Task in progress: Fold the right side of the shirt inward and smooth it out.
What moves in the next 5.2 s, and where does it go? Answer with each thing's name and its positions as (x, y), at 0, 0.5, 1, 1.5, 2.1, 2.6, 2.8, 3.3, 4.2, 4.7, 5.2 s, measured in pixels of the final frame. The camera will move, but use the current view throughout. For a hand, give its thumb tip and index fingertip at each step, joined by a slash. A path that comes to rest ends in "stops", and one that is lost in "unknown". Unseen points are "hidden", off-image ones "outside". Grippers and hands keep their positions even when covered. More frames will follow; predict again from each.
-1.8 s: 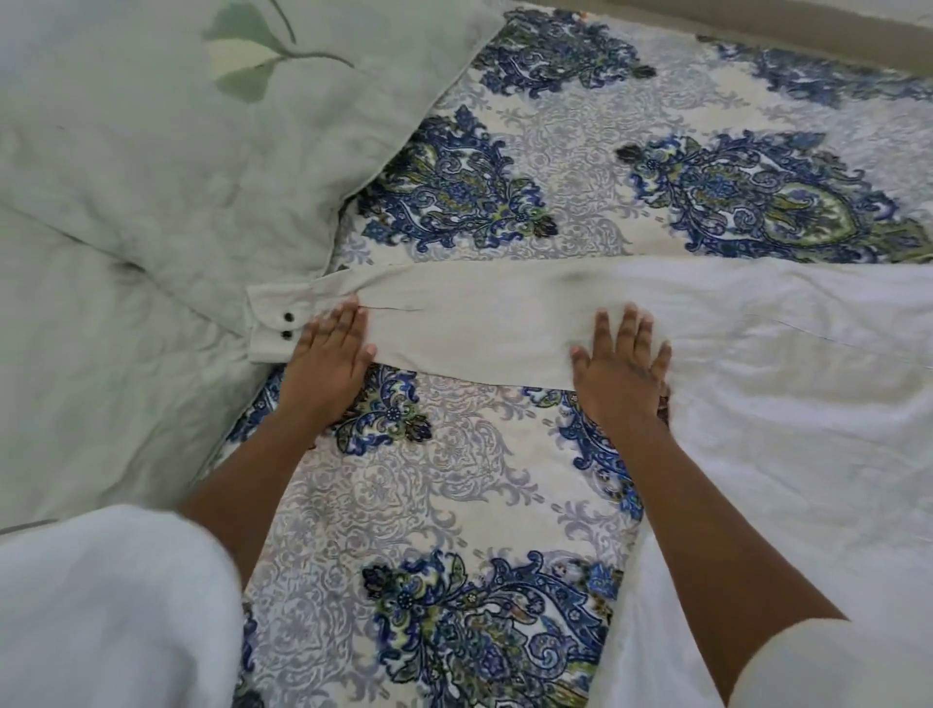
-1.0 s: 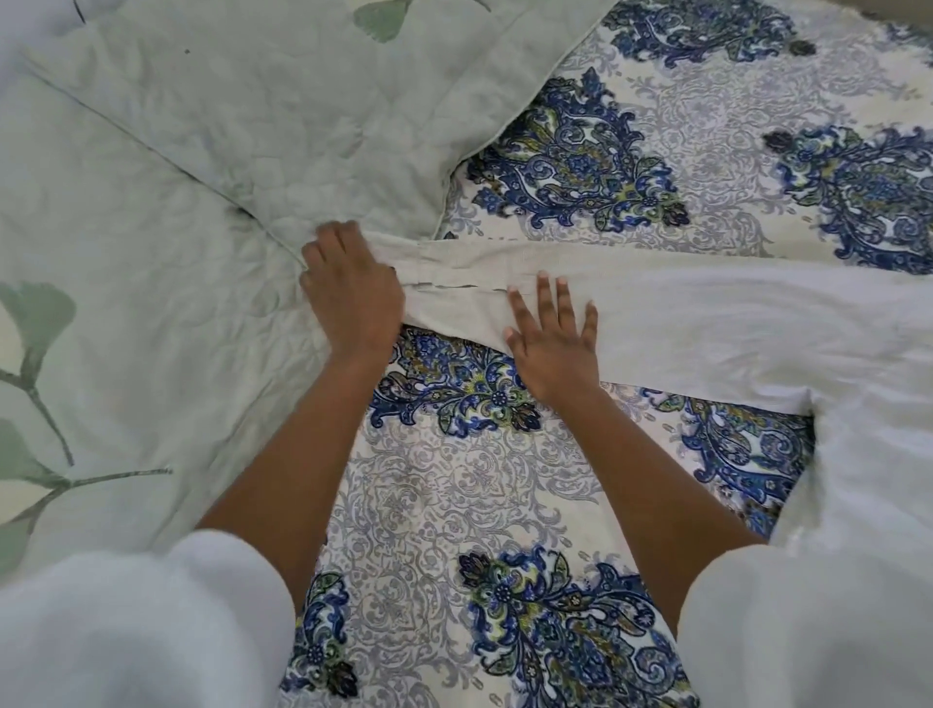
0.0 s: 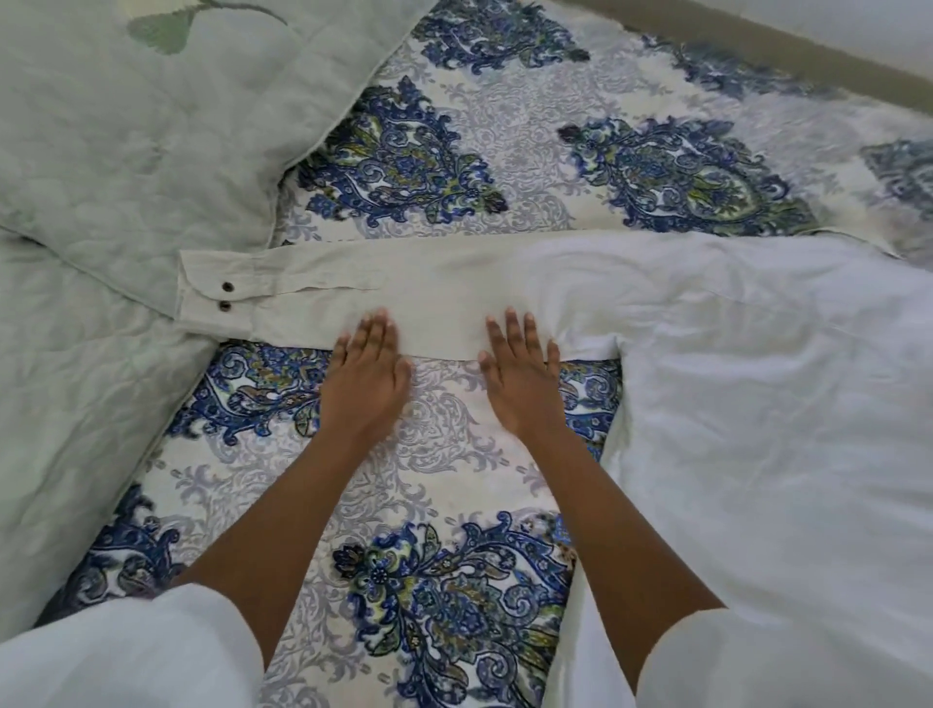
white long-sleeved shirt: (816, 409) (816, 409) (893, 547) outside (915, 630) (924, 655) (929, 651) outside outside (913, 663) (908, 631)
left hand: (407, 357)/(390, 314) (586, 400)/(582, 411) (575, 538)/(576, 539) (563, 605)/(554, 610) (518, 614)/(523, 634) (555, 628)/(549, 646) (533, 630)/(537, 669) (533, 684)/(536, 698) outside outside outside
right hand: (486, 351)/(492, 314) (661, 423)/(639, 405) (665, 582)/(645, 572) (671, 695)/(649, 682) outside outside outside outside outside outside outside

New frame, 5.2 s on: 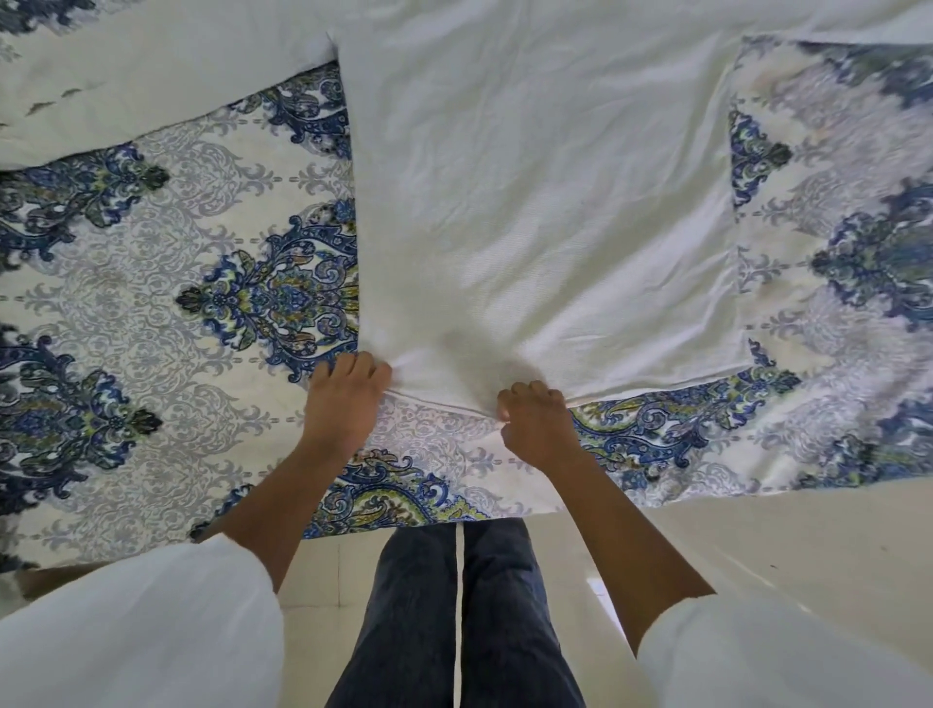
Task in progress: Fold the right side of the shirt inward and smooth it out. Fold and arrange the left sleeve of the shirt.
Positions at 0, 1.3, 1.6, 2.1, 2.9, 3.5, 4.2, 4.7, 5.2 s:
white long-sleeved shirt: (542, 124) (534, 113) (548, 109) (550, 122) (540, 106) (525, 87) (486, 54) (529, 97) (537, 136)
left hand: (356, 412)/(362, 386) (623, 333)/(630, 284) (604, 410)/(619, 371) (572, 355)/(577, 351) (393, 346)/(383, 338) (205, 171)/(217, 164) (60, 1)/outside (339, 27)/outside (364, 69)/outside
right hand: (512, 417)/(506, 404) (681, 320)/(705, 291) (713, 362)/(731, 373) (661, 362)/(682, 389) (341, 211)/(376, 193) (356, 182)/(339, 177) (201, 28)/(198, 33) outside outside

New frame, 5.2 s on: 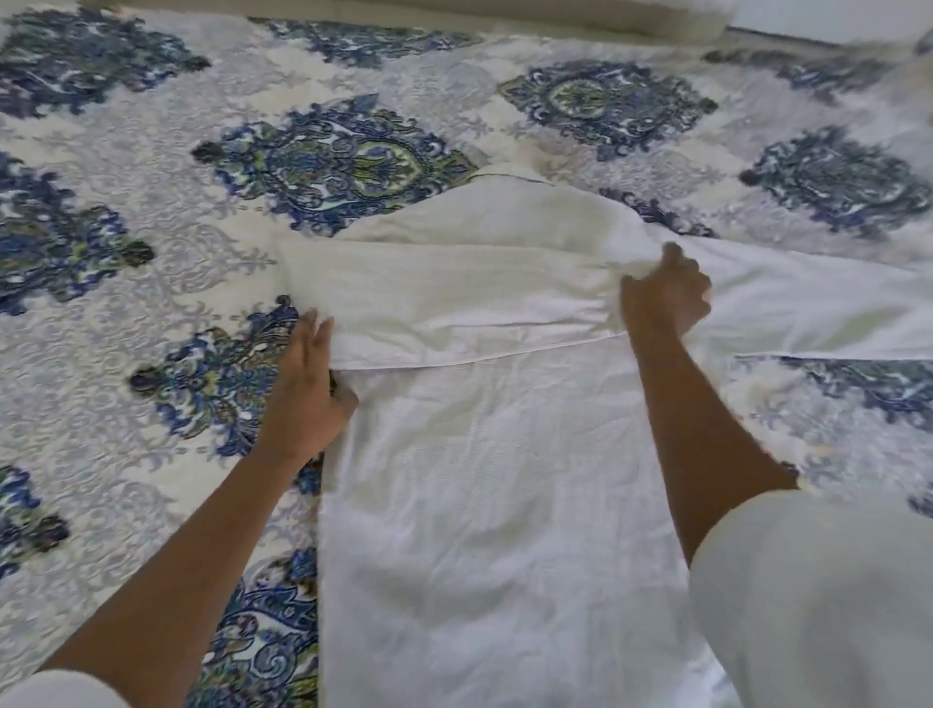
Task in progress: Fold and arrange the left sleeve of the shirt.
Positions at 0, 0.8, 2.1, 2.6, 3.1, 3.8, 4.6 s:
white long-sleeved shirt: (532, 431) (547, 424) (558, 415) (584, 425) (570, 439) (579, 490) (599, 509)
left hand: (345, 385)/(327, 320) (365, 362)/(358, 339) (373, 415)/(366, 385) (426, 435)/(428, 405) (386, 579)/(392, 536) outside outside
right hand: (642, 281)/(664, 256) (663, 271)/(664, 254) (429, 259)/(427, 219) (478, 248)/(484, 227) (417, 421)/(448, 408) (467, 659)/(465, 644) outside

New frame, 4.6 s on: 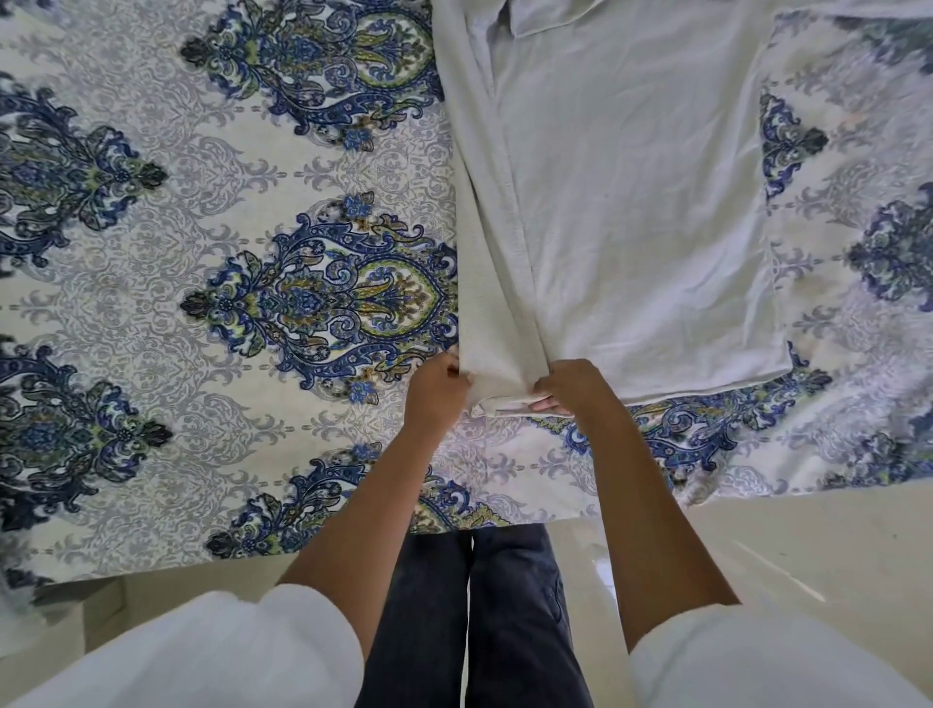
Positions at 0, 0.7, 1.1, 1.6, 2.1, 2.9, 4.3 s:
left hand: (467, 375)/(469, 374) (473, 404)/(460, 385) (462, 418)/(452, 390) (467, 288)/(457, 279) (456, 191)/(455, 209) outside outside
right hand: (534, 396)/(533, 388) (526, 382)/(532, 384) (522, 390)/(521, 390) (501, 252)/(521, 247) (505, 145)/(519, 165) (509, 20)/(512, 25) (514, 76)/(523, 83)

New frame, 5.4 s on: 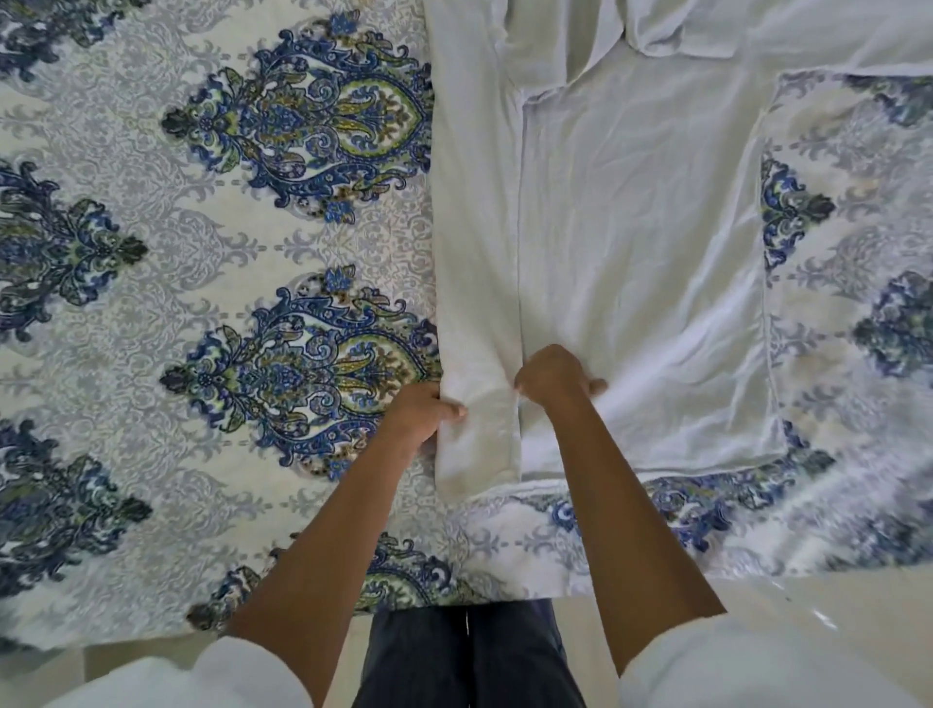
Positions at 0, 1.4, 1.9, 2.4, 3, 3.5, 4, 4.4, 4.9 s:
white long-sleeved shirt: (605, 168) (605, 167) (605, 167) (605, 167) (605, 167) (605, 167) (605, 167) (594, 162) (606, 142)
left hand: (463, 418)/(464, 408) (475, 411)/(471, 366) (482, 386)/(488, 352) (498, 460)/(530, 427) (477, 313)/(489, 263) (470, 102)/(469, 47) outside outside outside
right hand: (527, 380)/(533, 386) (508, 361)/(497, 348) (456, 156)/(462, 111) (467, 223)/(475, 182) (496, 200)/(488, 174) (457, 201)/(486, 169) (566, 89)/(562, 88) outside outside

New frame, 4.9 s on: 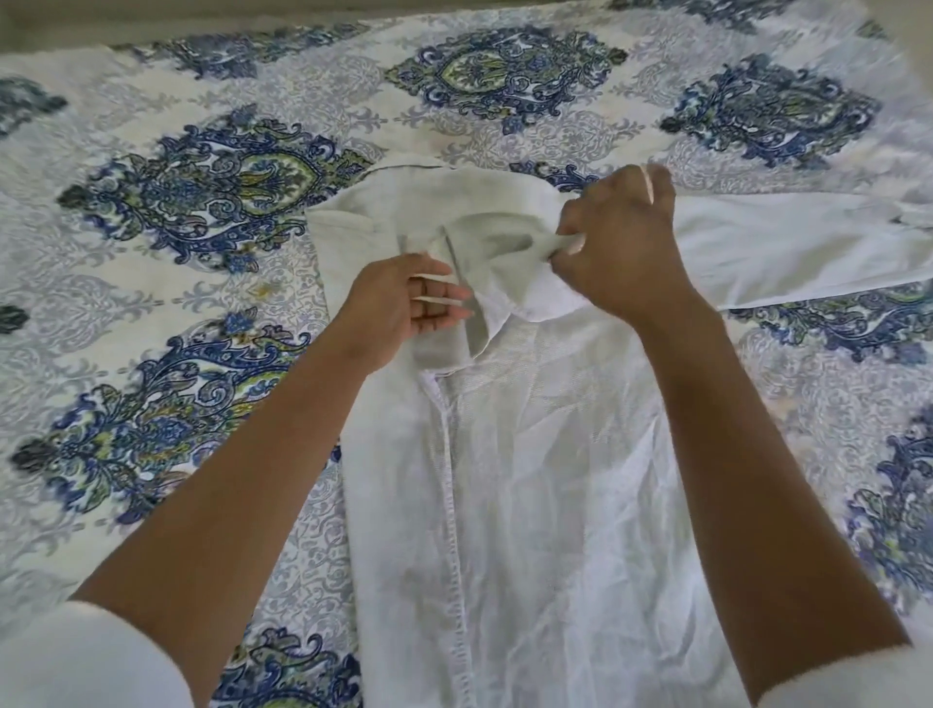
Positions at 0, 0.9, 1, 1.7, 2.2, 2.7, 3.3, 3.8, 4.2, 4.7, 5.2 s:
white long-sleeved shirt: (525, 416) (523, 431) (524, 441) (532, 442) (524, 418) (524, 432) (521, 439) (525, 422) stops
left hand: (428, 257)/(451, 275) (346, 564)/(350, 539) (350, 584)/(359, 531) (444, 702)/(443, 664) outside (370, 643)/(366, 663) (364, 344)/(362, 344) (364, 272)/(371, 279) (364, 252)/(363, 251) (364, 246)/(371, 247) (354, 244)/(355, 248)
right hand: (561, 242)/(564, 230) (390, 596)/(407, 585) (387, 595)/(417, 545) outside/(475, 707) outside (472, 672)/(482, 689) (446, 434)/(445, 438) (475, 436)/(482, 425) (463, 382)/(458, 395) (463, 389)/(447, 375) (468, 379)/(465, 357)

